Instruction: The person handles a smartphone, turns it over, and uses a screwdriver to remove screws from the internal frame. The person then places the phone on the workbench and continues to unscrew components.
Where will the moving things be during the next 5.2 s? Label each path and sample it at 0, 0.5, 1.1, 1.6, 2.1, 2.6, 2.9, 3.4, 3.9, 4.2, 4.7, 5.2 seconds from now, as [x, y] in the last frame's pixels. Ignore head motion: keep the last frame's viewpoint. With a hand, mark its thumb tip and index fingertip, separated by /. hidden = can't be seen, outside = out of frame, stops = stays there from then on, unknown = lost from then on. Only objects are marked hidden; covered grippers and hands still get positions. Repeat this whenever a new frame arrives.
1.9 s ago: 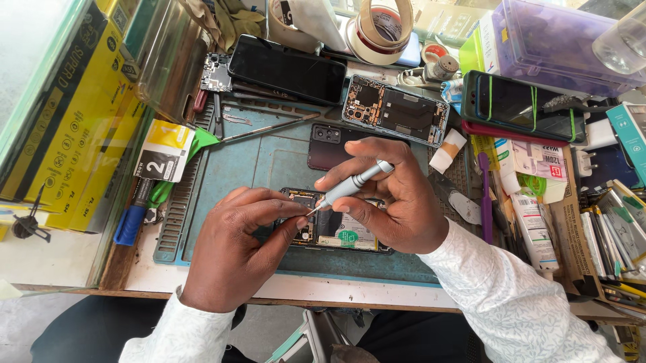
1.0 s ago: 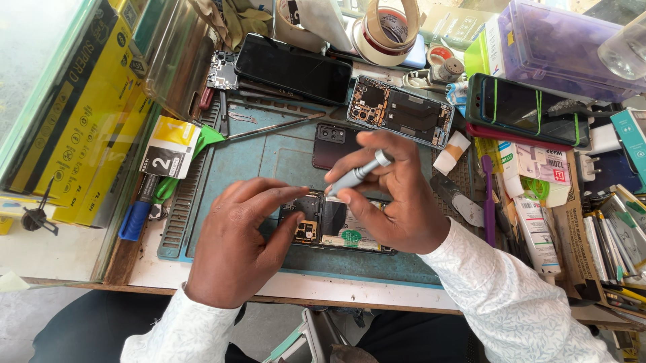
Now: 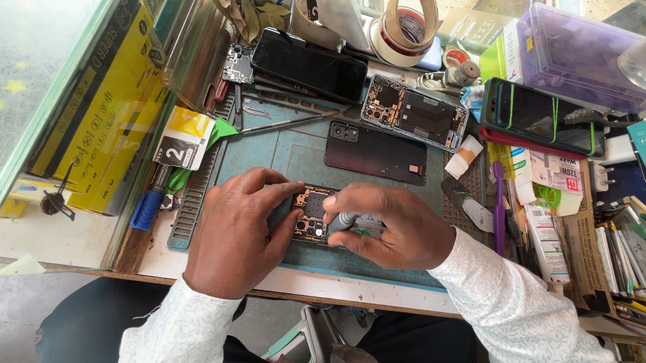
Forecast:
gray precision screwdriver: [343, 221] [346, 223] [348, 226] [343, 231] [395, 180] [462, 123] [453, 124] [451, 128] [451, 128] [448, 129] [442, 130] [432, 132]
left hand: [297, 213]/[300, 189] [298, 213]/[300, 189] [299, 217]/[302, 189] [297, 215]/[302, 188] [303, 215]/[305, 189] [321, 228]/[308, 186] [328, 244]/[307, 188] stops
right hand: [333, 246]/[328, 201] [337, 244]/[325, 195] [334, 254]/[318, 207] [337, 246]/[320, 214] [385, 199]/[392, 135] [439, 134]/[469, 78] [430, 144]/[454, 84] [429, 145]/[450, 82] [432, 143]/[446, 88] [428, 145]/[440, 92] [418, 147]/[436, 92] [411, 152]/[428, 94]

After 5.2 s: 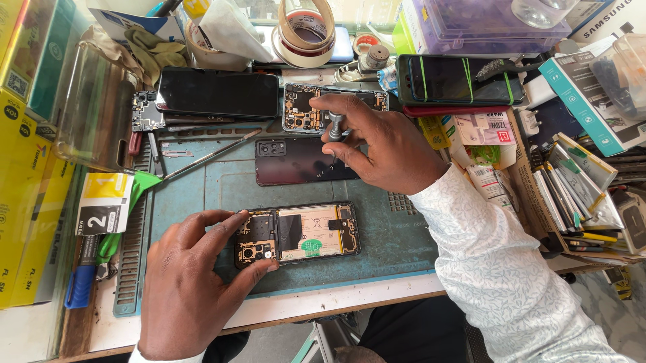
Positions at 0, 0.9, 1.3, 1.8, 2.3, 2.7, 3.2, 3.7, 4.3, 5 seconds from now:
gray precision screwdriver: [336, 131] [325, 145] [282, 191] [275, 197] [277, 194] [277, 194] [277, 195] [277, 195] [259, 158] [226, 182]
left hand: [271, 267]/[240, 219] [266, 258]/[239, 214] [269, 259]/[252, 226] [255, 251]/[254, 235] [256, 251]/[252, 233] [255, 251]/[254, 233] [256, 250]/[253, 233] [252, 251]/[252, 230] [218, 263]/[215, 256] [210, 263]/[206, 261]
right hand: [326, 154]/[318, 98] [318, 162]/[317, 100] [284, 206]/[275, 139] [281, 213]/[267, 151] [282, 209]/[270, 147] [282, 208]/[270, 147] [283, 207]/[270, 148] [284, 208]/[271, 147] [268, 177]/[239, 107] [230, 200]/[201, 153]

